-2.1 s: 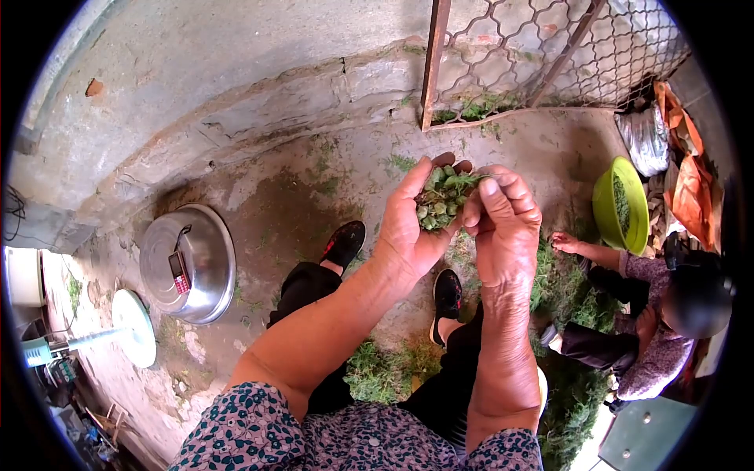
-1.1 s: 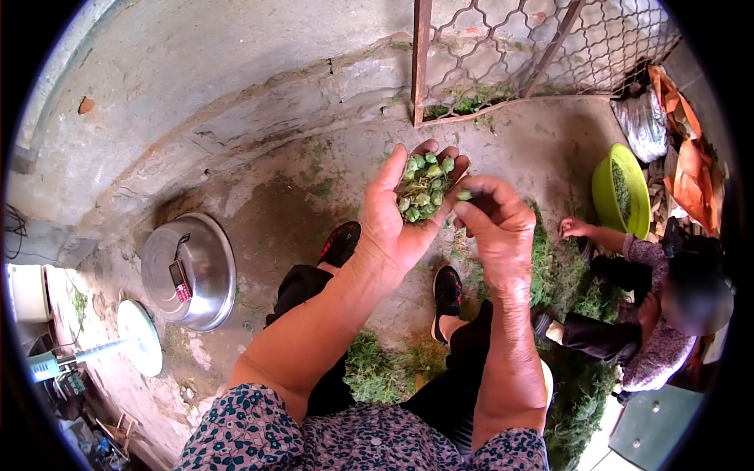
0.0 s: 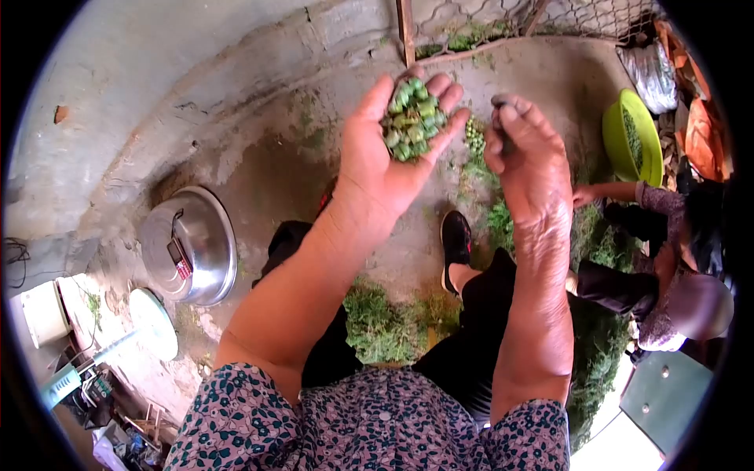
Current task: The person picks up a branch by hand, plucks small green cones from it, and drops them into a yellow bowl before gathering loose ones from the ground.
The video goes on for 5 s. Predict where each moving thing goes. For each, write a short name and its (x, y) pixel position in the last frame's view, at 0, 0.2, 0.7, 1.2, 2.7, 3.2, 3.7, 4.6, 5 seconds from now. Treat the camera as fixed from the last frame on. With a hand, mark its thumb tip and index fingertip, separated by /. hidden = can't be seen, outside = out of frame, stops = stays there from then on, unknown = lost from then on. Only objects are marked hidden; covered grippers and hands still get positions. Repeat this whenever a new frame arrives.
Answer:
handful of green cones with leaf bits: (412, 119) (417, 113) (427, 116) (428, 118) (445, 143) (443, 142) (447, 154) (458, 148) (459, 159)
small bunch of cleaned green cones: (468, 116) (466, 117) (461, 120) (502, 129) hidden (520, 148) (521, 142) (523, 132) hidden
left hand: (385, 77)/(419, 74) (383, 74)/(425, 65) (394, 79)/(443, 70) (397, 80)/(445, 71) (429, 95)/(462, 102) (428, 95)/(465, 102) (433, 103)/(457, 109) (441, 96)/(477, 107) (443, 105)/(471, 115)
right hand: (509, 110)/(500, 100) (478, 121)/(476, 108) (468, 131)/(469, 111) (511, 111)/(511, 91) (492, 119)/(488, 102) (509, 109)/(503, 100) (464, 134)/(463, 111) (524, 110)/(518, 104) (474, 129)/(472, 121)

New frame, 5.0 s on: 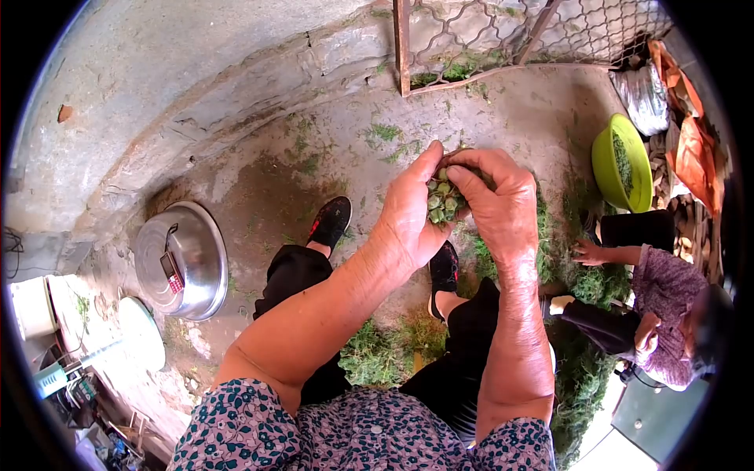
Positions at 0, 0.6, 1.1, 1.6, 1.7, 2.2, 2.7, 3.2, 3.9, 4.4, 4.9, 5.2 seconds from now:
handful of green cones with leaf bits: (443, 198) (446, 194) (446, 187) (446, 186) (446, 187) (450, 188) (449, 192) (445, 184) (444, 183) (439, 183) stops
small bunch of cleaned green cones: hidden hidden hidden (514, 168) (506, 176) hidden hidden hidden (510, 191) hidden hidden hidden
left hand: (430, 145)/(456, 155) (430, 143)/(457, 151) (426, 138)/(461, 143) (428, 137)/(468, 143) (427, 137)/(467, 142) (436, 141)/(468, 147) (433, 144)/(458, 153) (423, 137)/(464, 140) (423, 137)/(462, 138) (420, 138)/(458, 137) stops
right hand: (458, 170)/(457, 161) (476, 162)/(473, 162) (482, 171)/(477, 155) (521, 152)/(513, 146) (510, 154)/(504, 149) (492, 158)/(488, 149) (476, 172)/(476, 155) (486, 168)/(486, 150) (506, 154)/(505, 144) (475, 166)/(476, 151) (472, 177)/(470, 157) (477, 172)/(474, 158)

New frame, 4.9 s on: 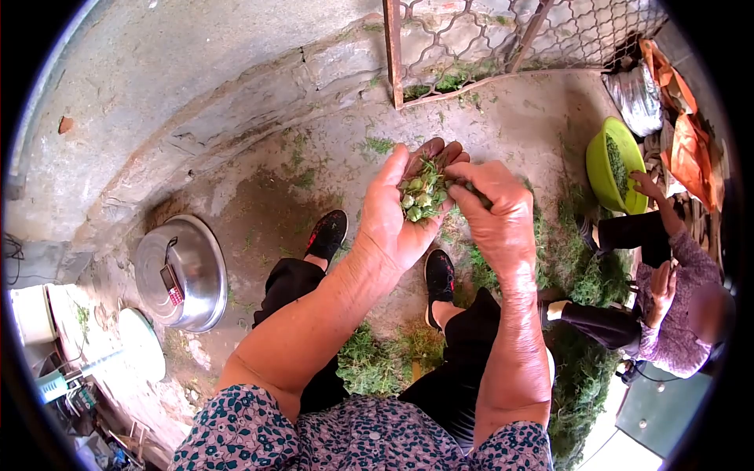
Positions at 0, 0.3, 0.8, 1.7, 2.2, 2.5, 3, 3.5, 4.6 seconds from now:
handful of green cones with leaf bits: (422, 193) (425, 195) (420, 198) (391, 276) (383, 400) (378, 396) (393, 389) (406, 389) (404, 390)
left hand: (401, 149)/(442, 144) (404, 151)/(444, 147) (401, 153)/(440, 150) (377, 239)/(419, 236) (376, 370)/(411, 375) (375, 370)/(396, 372) (395, 364)/(415, 364) (422, 367)/(436, 367) (404, 366)/(430, 369)
right hand: (458, 191)/(456, 171) (463, 185)/(460, 172) (451, 195)/(450, 177) (568, 374)/(565, 366) (528, 411)/(536, 405) (536, 413)/(543, 406) (439, 416)/(446, 414) (434, 393)/(440, 386) (432, 393)/(439, 388)

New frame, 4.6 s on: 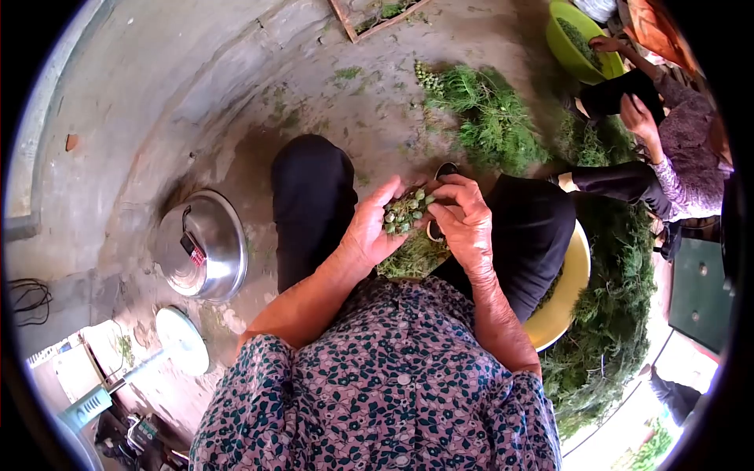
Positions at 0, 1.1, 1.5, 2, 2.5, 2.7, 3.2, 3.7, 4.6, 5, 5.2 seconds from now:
handful of green cones with leaf bits: (404, 211) (403, 211) (402, 211) (398, 203) stops
left hand: (392, 176)/(422, 182) (391, 174)/(421, 176) (392, 174)/(422, 177) (381, 168)/(416, 167) (383, 170)/(420, 170) (379, 169)/(417, 167) (374, 166)/(411, 165) (378, 167)/(419, 169) stops
right hand: (435, 208)/(437, 194) (451, 196)/(449, 187) (438, 202)/(437, 192) (421, 207)/(424, 193) (416, 204)/(418, 187) (437, 193)/(438, 185) (416, 210)/(416, 200) (418, 197)/(413, 186) (425, 201)/(425, 191) (419, 209)/(417, 198) (408, 211)/(408, 197)

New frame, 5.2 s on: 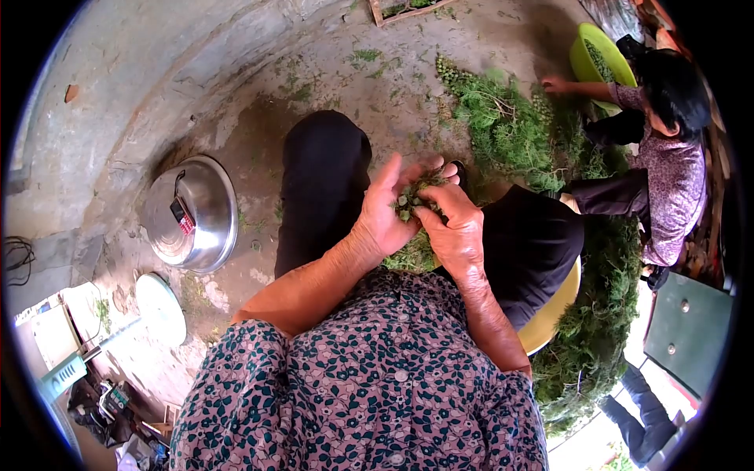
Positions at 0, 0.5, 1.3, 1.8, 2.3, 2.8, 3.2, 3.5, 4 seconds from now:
right hand: (424, 206)/(426, 192) (444, 195)/(441, 191) (458, 191)/(450, 182) (588, 271)/(592, 262) (574, 251)/(580, 241) (413, 220)/(417, 207) (410, 218)/(419, 203) (425, 218)/(427, 205) (427, 209)/(427, 192)

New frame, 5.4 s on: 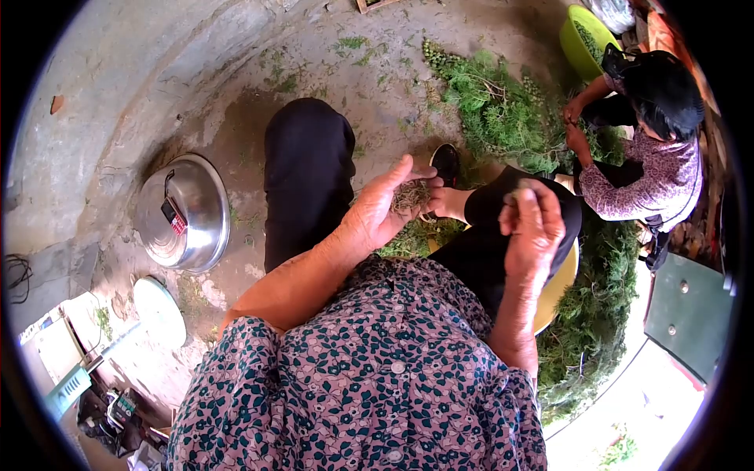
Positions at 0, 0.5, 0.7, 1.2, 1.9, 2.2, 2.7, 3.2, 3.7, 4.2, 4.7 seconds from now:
left hand: (407, 159)/(431, 174) (409, 168)/(418, 182) (422, 192)/(420, 200) (404, 163)/(401, 148) (445, 38)/(438, 44) (397, 24)/(405, 34) (371, 26)/(383, 41) (356, 22)/(371, 35) (349, 21)/(367, 33) (352, 10)/(372, 23) (368, 40)/(370, 44)
right hand: (525, 190)/(524, 182) (590, 250)/(588, 247) (577, 264)/(577, 263) (578, 271)/(583, 268) (442, 147)/(441, 144) (432, 244)/(433, 247) (448, 263)/(458, 264) (405, 243)/(406, 242) (356, 237)/(353, 227) (372, 227)/(371, 218) (415, 96)/(414, 86)

